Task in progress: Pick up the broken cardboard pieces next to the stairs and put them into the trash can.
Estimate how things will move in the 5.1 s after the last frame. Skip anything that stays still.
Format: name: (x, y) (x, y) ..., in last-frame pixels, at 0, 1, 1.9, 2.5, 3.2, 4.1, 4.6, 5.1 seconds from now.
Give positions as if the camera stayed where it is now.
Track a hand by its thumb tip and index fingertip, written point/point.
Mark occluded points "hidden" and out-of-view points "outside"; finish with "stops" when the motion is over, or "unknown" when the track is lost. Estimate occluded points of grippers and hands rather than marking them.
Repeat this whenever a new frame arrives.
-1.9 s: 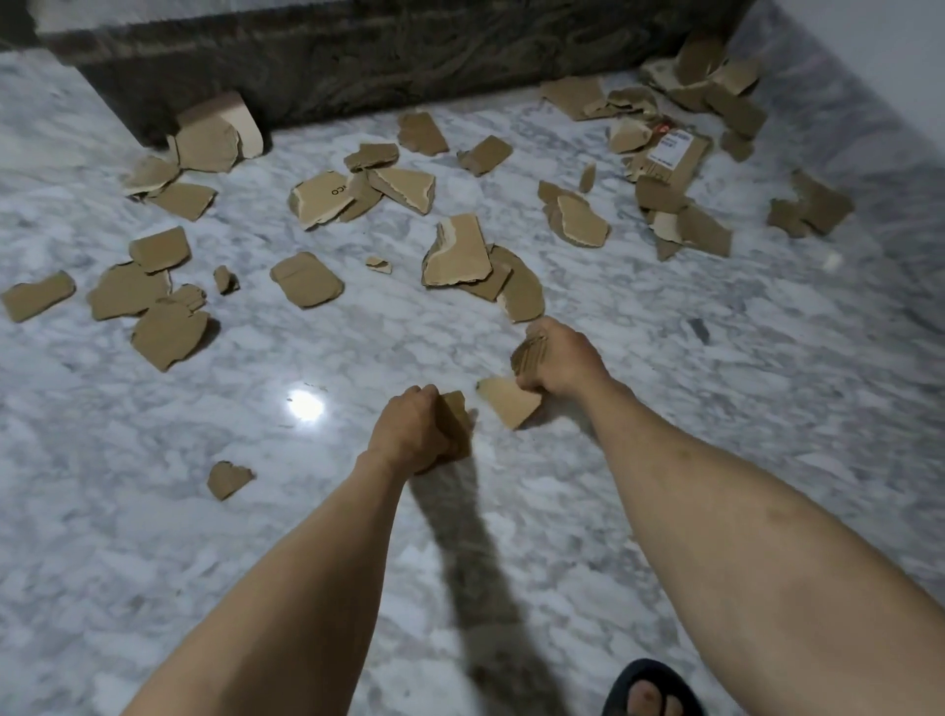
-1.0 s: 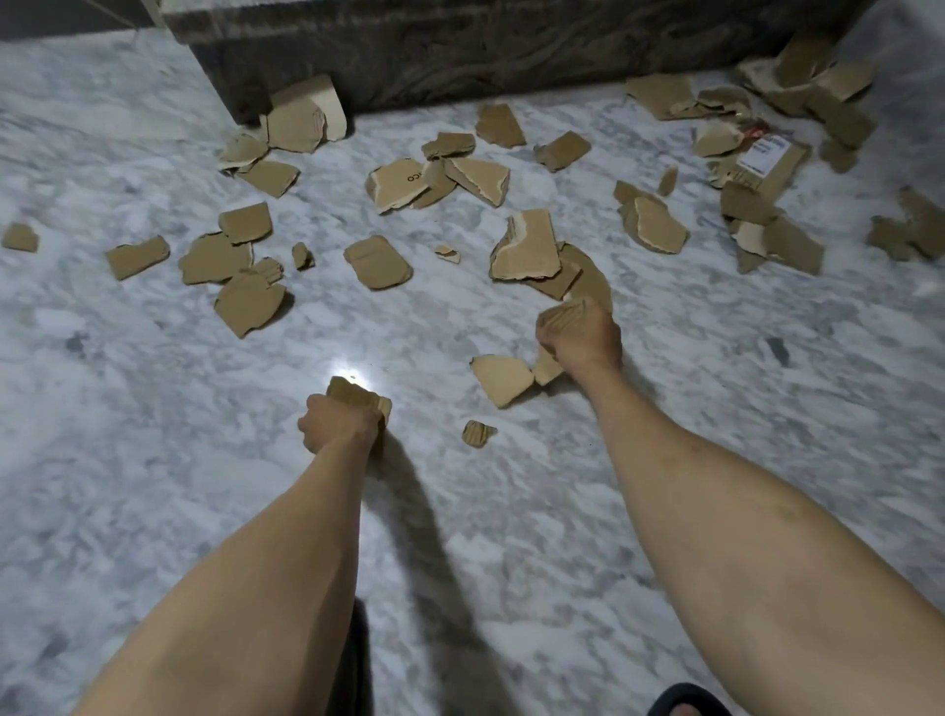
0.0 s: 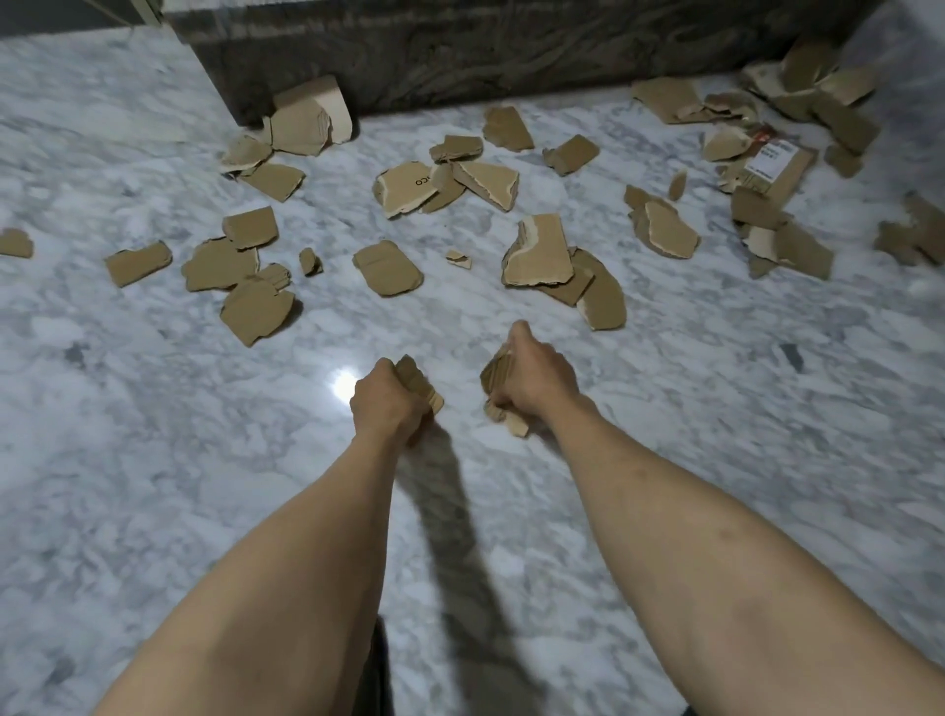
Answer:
bunch of brown cardboard scraps: (416, 385) (429, 316) (462, 243) (451, 229) (470, 271) (311, 271) (285, 304) (229, 272)
bunch of tan cardboard scraps: (502, 384) (501, 340) (532, 237) (571, 278) (526, 190) (447, 188) (315, 233) (251, 199)
left hand: (418, 398)/(399, 385) (436, 315)/(407, 305) (466, 232)/(444, 237) (460, 220)/(434, 226) (470, 268)/(457, 259) (325, 267)/(294, 260) (280, 283)/(236, 293) (238, 272)/(200, 248)
right hand: (495, 392)/(515, 339) (489, 360)/(498, 340) (524, 244)/(539, 217) (565, 291)/(598, 252) (516, 202)/(536, 157) (431, 206)/(445, 175) (314, 249)/(313, 215) (256, 212)/(224, 161)

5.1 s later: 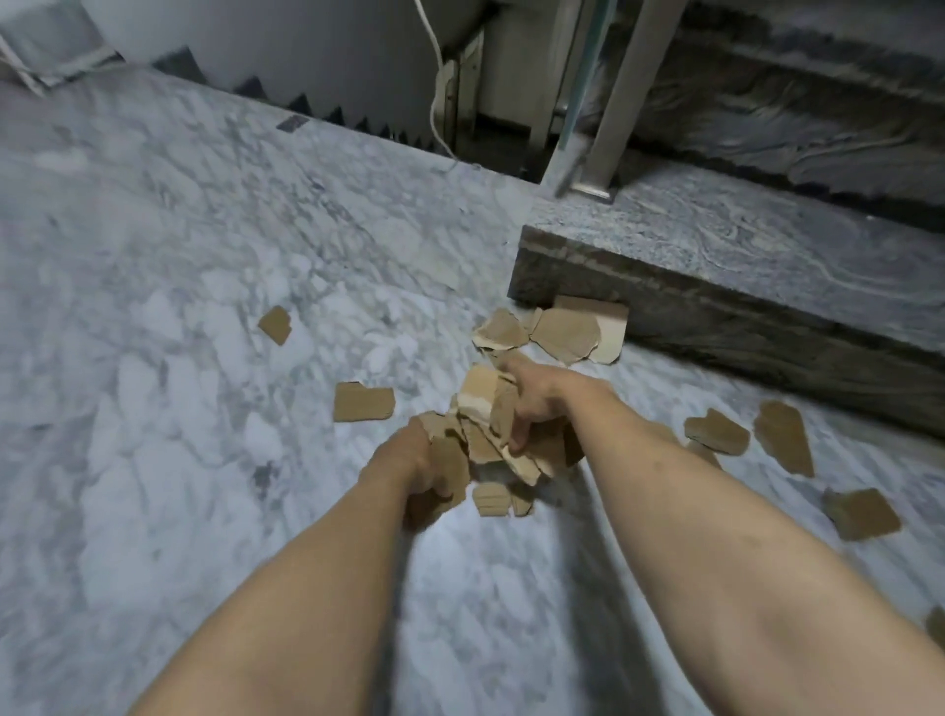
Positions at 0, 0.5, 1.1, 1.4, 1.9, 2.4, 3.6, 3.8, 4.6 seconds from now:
bunch of brown cardboard scraps: (440, 472) (438, 476) (388, 412) (393, 414) (365, 372) (328, 349) (481, 382) (481, 392) (499, 416)
bunch of tan cardboard scraps: (505, 422) (475, 430) (515, 384) (527, 402) (482, 363) (477, 362) (574, 362) (575, 362) (580, 370)
left hand: (452, 486)/(425, 425) (449, 490)/(404, 421) (407, 411)/(358, 384) (411, 411)/(366, 384) (385, 364)/(335, 350) (345, 345)/(291, 326) (497, 380)/(460, 360) (504, 389)/(466, 375) (514, 419)/(506, 401)
right hand: (509, 453)/(495, 362) (487, 464)/(475, 407) (506, 398)/(541, 351) (532, 423)/(537, 400) (486, 386)/(481, 325) (487, 384)/(481, 333) (572, 383)/(599, 324) (573, 384)/(598, 325) (572, 392)/(590, 323)

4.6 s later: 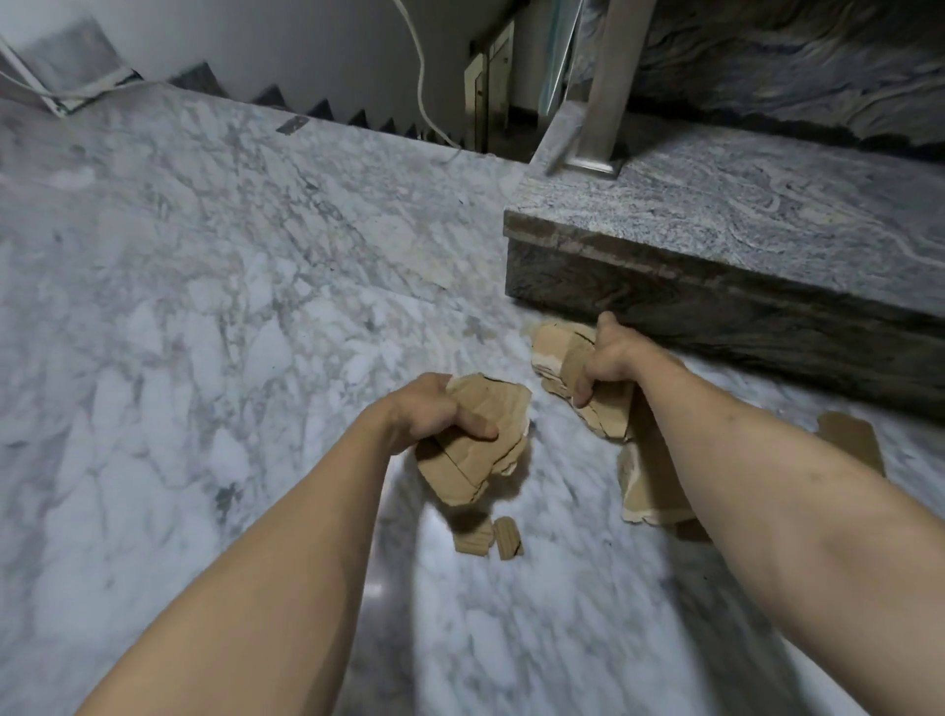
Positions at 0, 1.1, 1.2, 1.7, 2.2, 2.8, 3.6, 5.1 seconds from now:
bunch of brown cardboard scraps: (475, 437) (501, 500) (504, 498) (675, 510) (647, 499) (658, 497) (665, 488) outside
bunch of tan cardboard scraps: (585, 378) (549, 370) (558, 372) (843, 439) (772, 543) (750, 520) (764, 516) outside
left hand: (492, 441)/(486, 419) (475, 481)/(480, 466) (477, 482)/(479, 468) (683, 515)/(638, 432) (682, 504)/(646, 455) (667, 472)/(632, 444) (705, 501)/(672, 456) outside
right hand: (571, 405)/(598, 322) (534, 391)/(566, 328) (537, 393)/(564, 340) (805, 455)/(845, 411) (752, 565)/(745, 463) (743, 577)/(742, 432) (733, 528)/(750, 473) outside

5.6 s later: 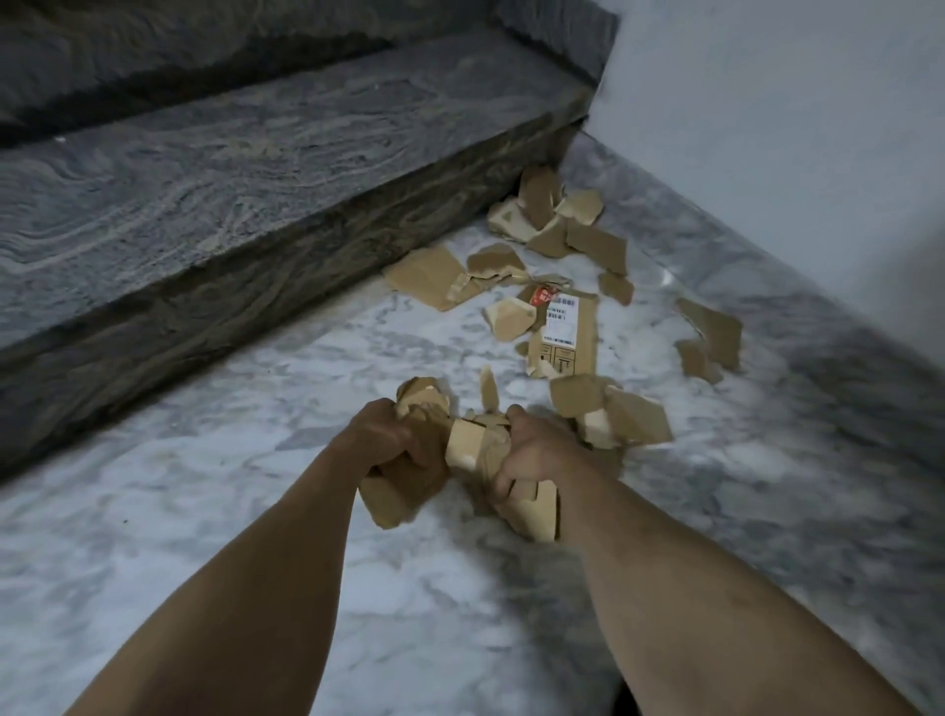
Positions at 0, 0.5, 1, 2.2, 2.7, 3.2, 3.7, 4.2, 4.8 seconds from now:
bunch of brown cardboard scraps: (408, 458) (502, 453) (502, 452) (579, 377) (595, 364) (569, 344) (582, 342) (589, 414) (585, 400)
bunch of tan cardboard scraps: (506, 472) (637, 360) (619, 427) (703, 382) (710, 359) (716, 366) (739, 346) (684, 365) (693, 361)
left hand: (430, 450)/(412, 432) (528, 459)/(478, 435) (501, 447)/(489, 435) (583, 363)/(549, 343) (619, 361)/(588, 322) (595, 340)/(545, 308) (601, 340)/(577, 309) (606, 409)/(585, 366) (610, 378)/(595, 372)
right hand: (493, 496)/(508, 415) (647, 391)/(597, 313) (621, 452)/(589, 381) (672, 385)/(714, 354) (679, 361)/(692, 334) (680, 356)/(728, 335) (697, 343)/(717, 340) (658, 364)/(675, 326) (668, 356)/(668, 340)

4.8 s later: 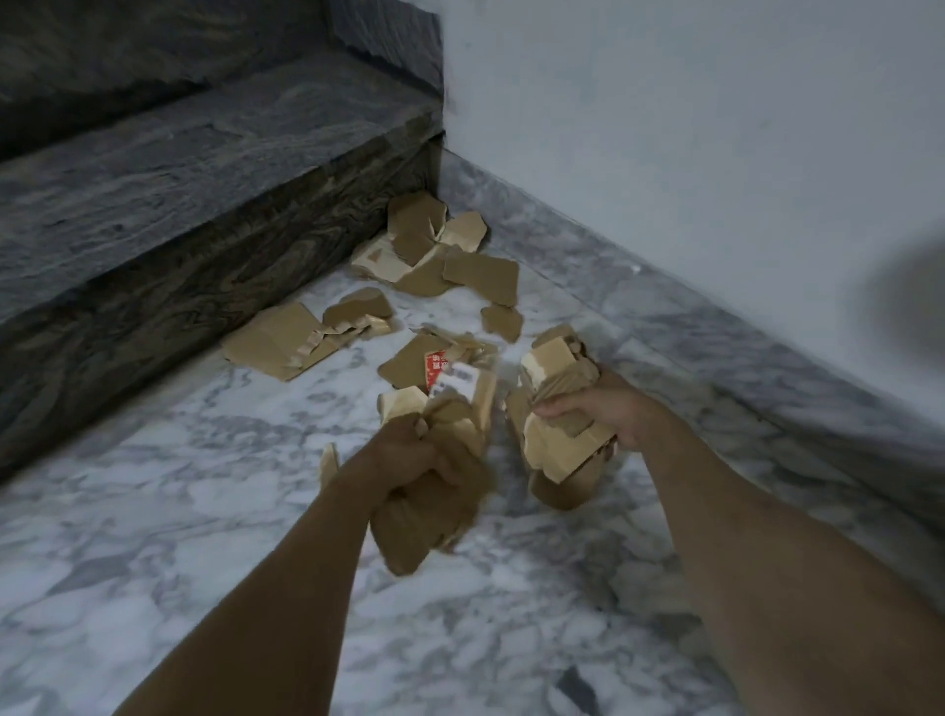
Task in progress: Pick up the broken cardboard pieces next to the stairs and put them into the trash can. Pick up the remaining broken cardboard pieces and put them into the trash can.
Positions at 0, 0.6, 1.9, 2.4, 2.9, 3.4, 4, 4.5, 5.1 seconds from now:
bunch of brown cardboard scraps: (436, 480) (798, 346) hidden hidden hidden hidden hidden hidden hidden
bunch of tan cardboard scraps: (561, 418) outside hidden hidden hidden hidden hidden hidden hidden
left hand: (457, 453)/(456, 439) (939, 351)/(843, 324) unknown
right hand: (532, 414)/(547, 386) outside unknown

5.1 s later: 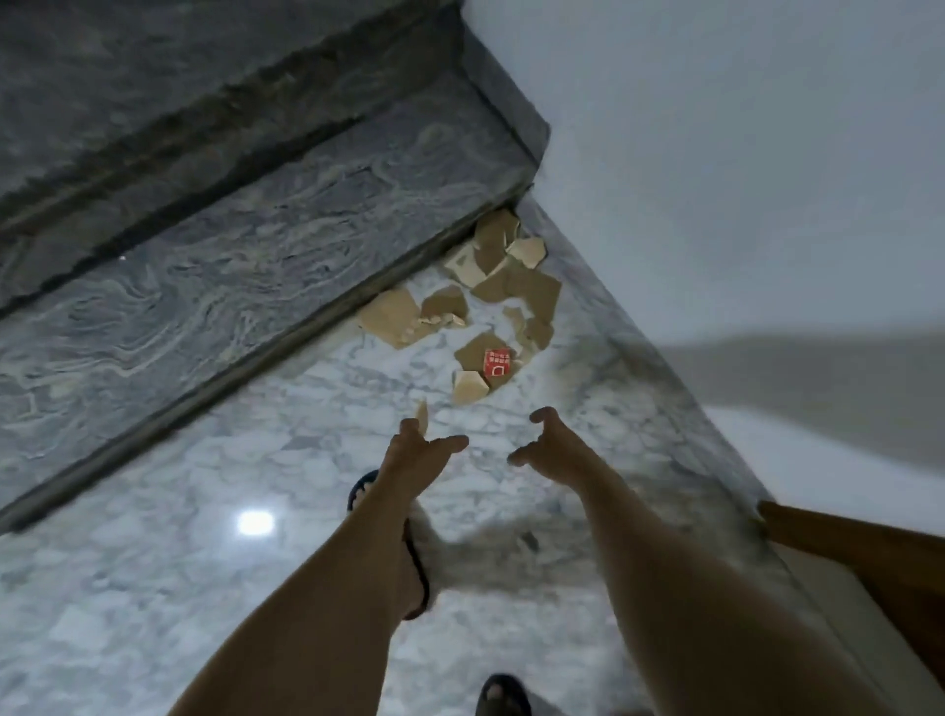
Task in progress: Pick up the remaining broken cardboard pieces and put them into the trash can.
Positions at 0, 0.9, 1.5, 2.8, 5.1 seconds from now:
cardboard scraps with red sticker: (490, 359) (482, 358) (501, 349) (516, 337) (531, 306)
small bunch of cardboard scraps: (470, 387) (465, 372) (466, 368) (441, 308) (515, 368)
left hand: (469, 431)/(421, 415) (479, 368)/(452, 344) (472, 384)/(458, 356) (443, 309)/(416, 293) (519, 365)/(515, 322)
right hand: (506, 454)/(529, 418) (493, 382)/(458, 332) (492, 358)/(491, 330) (513, 322)/(537, 324) (526, 307)/(545, 280)

